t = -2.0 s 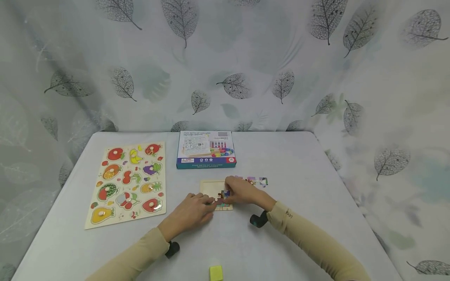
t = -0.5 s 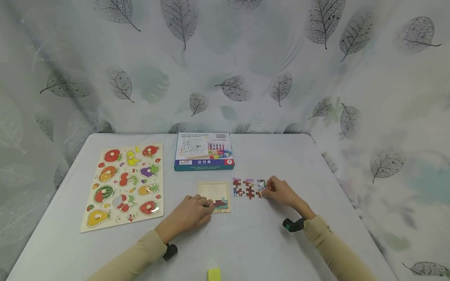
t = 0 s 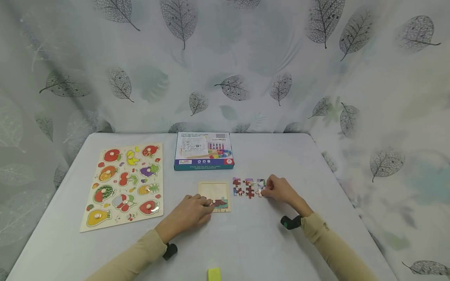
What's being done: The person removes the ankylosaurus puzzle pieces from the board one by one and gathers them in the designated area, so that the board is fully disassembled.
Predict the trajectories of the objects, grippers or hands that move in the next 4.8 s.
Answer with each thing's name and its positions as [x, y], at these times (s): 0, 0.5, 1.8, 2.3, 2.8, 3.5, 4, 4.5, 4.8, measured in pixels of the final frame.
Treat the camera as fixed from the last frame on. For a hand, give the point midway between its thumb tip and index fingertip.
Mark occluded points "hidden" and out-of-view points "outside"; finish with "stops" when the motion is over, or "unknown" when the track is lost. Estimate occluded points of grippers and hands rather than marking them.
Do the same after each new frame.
teal and red corner jigsaw piece: hidden hidden [204, 206] [205, 204] [205, 202] [232, 187] [240, 203] stops
left hand: [215, 212] [214, 212] [202, 203] stops
right hand: [267, 190] [264, 188] [208, 204] [208, 204] [209, 204] [236, 186] [244, 201] [241, 200] [241, 199]

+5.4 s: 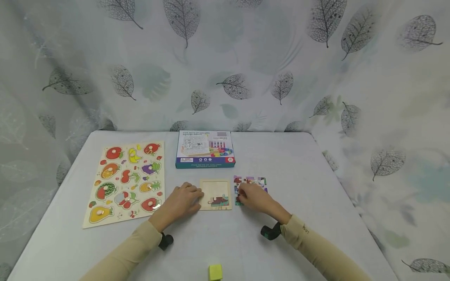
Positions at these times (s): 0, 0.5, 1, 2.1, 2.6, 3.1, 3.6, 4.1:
dark red edge jigsaw piece: [215, 201] [215, 201] [215, 202] [215, 201] [222, 197] [247, 195] [252, 201] [252, 201]
right hand: [241, 197] [226, 199] [219, 203] [219, 202] [228, 197] [251, 193] [258, 200] [257, 200]

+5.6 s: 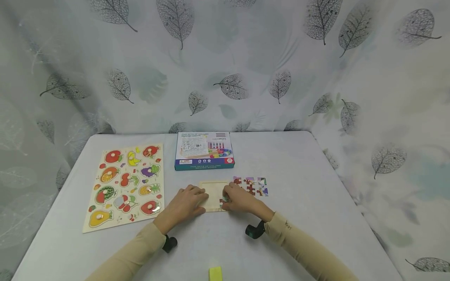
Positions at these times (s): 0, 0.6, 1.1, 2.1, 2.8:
green and gray corner jigsaw piece: [225, 200] [224, 202] [242, 196] [266, 203] [265, 203]
right hand: [224, 203] [225, 201] [245, 196] [270, 197] [269, 198]

